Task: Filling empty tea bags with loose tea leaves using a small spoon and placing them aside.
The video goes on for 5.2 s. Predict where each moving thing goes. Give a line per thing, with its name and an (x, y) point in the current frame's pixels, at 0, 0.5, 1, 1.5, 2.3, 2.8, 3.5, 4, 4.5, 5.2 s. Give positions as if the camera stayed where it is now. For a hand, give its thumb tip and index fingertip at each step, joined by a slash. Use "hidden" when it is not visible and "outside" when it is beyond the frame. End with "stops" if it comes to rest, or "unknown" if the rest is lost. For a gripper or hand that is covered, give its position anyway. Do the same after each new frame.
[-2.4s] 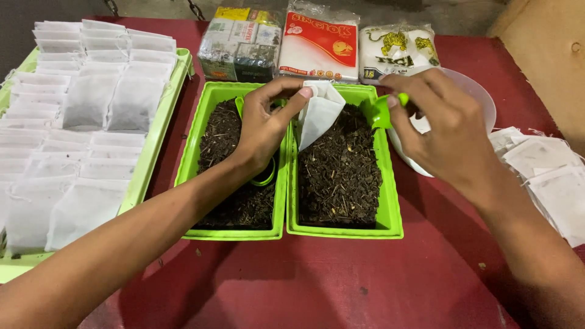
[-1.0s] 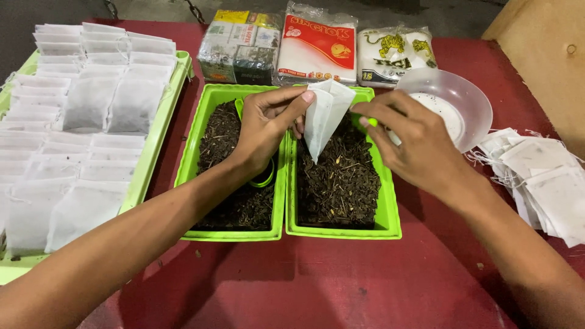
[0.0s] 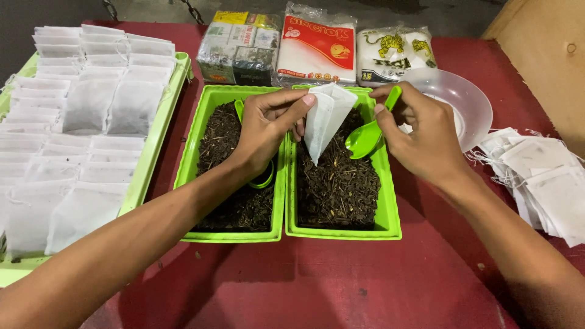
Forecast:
white drawstring tea bag: (326, 119) (327, 120) (329, 125) (331, 130) (322, 114) (318, 122) (354, 103) (353, 106) (354, 91) (353, 83)
green plastic soup spoon: (374, 127) (377, 115) (433, 74) (405, 87) (372, 123) (380, 117) stops
left hand: (311, 103)/(317, 93) (313, 102)/(319, 92) (323, 113)/(322, 103) (325, 116)/(325, 106) (298, 89)/(311, 85) (300, 101)/(315, 103) (338, 130)/(341, 113) (343, 147)/(343, 120) (330, 123)/(320, 102) (318, 115)/(321, 108)
right hand: (378, 111)/(372, 100) (389, 95)/(385, 84) (461, 49)/(462, 39) (430, 78)/(433, 72) (380, 109)/(375, 89) (357, 122)/(357, 84) (373, 117)/(368, 107) (353, 141)/(345, 118) (355, 132)/(361, 110) (374, 112)/(374, 101)

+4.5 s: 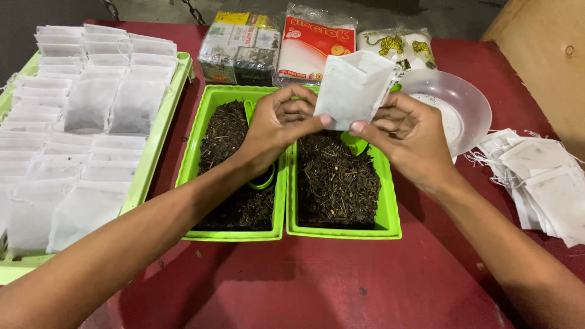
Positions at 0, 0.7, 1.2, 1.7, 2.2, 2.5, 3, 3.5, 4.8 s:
white drawstring tea bag: (354, 91) (353, 84) (341, 100) (337, 97) (331, 103) (341, 96) (337, 110) (331, 118) (325, 116)
green plastic soup spoon: (361, 137) (361, 137) (361, 137) (361, 137) (361, 137) (361, 137) (361, 137) (361, 137) (370, 118)
left hand: (330, 123)/(320, 103) (318, 115)/(321, 108) (324, 127)/(323, 122) (317, 120)/(317, 108) (321, 119)/(303, 100) (320, 107)/(300, 90) (325, 116)/(325, 105) (321, 113)/(315, 107) (309, 100)/(313, 90)
right hand: (355, 132)/(360, 111) (373, 113)/(374, 102) (364, 124)/(358, 114) (363, 130)/(355, 120) (355, 136)/(348, 127) (357, 134)/(352, 126) (357, 133)/(354, 114) (385, 106)/(400, 75) (379, 110)/(372, 102)

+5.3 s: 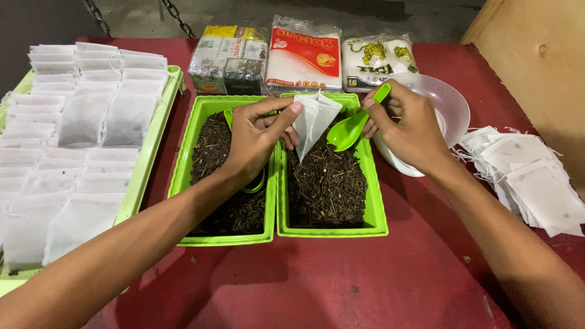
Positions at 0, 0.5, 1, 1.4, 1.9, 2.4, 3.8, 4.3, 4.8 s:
white drawstring tea bag: (313, 122) (315, 127) (320, 128) (320, 125) (319, 108) (318, 101) (424, 67) (451, 78) (432, 100)
green plastic soup spoon: (356, 121) (391, 86) (391, 79) (372, 83) (359, 125) (348, 136) stops
left hand: (297, 108)/(302, 98) (309, 117)/(309, 109) (309, 117)/(311, 105) (307, 115)/(311, 102) (303, 91)/(310, 88) (303, 79)/(307, 83) (415, 96)/(399, 97) (442, 87)/(421, 101) (414, 102)/(400, 106)
right hand: (373, 105)/(367, 103) (412, 64)/(408, 67) (421, 65)/(415, 65) (393, 87)/(396, 82) (367, 107)/(375, 68) (349, 126)/(346, 97) (427, 93)/(425, 86) (456, 94)/(457, 97) (452, 109)/(461, 118)

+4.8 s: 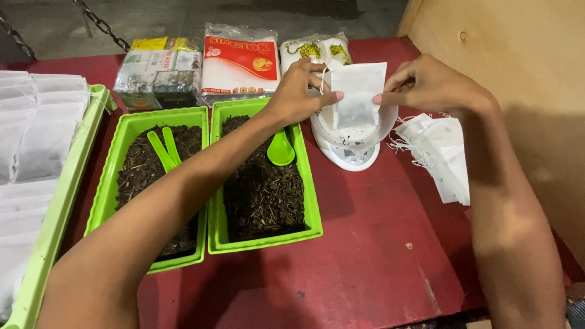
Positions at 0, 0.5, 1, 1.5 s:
white drawstring tea bag: (357, 95) (354, 102) (350, 106) (350, 104)
left hand: (342, 99)/(331, 103) (337, 89)/(328, 79) (336, 97)/(334, 88) (350, 117)/(355, 110)
right hand: (374, 102)/(385, 109) (376, 102)/(374, 103) (373, 97)/(380, 96) (365, 113)/(353, 105)

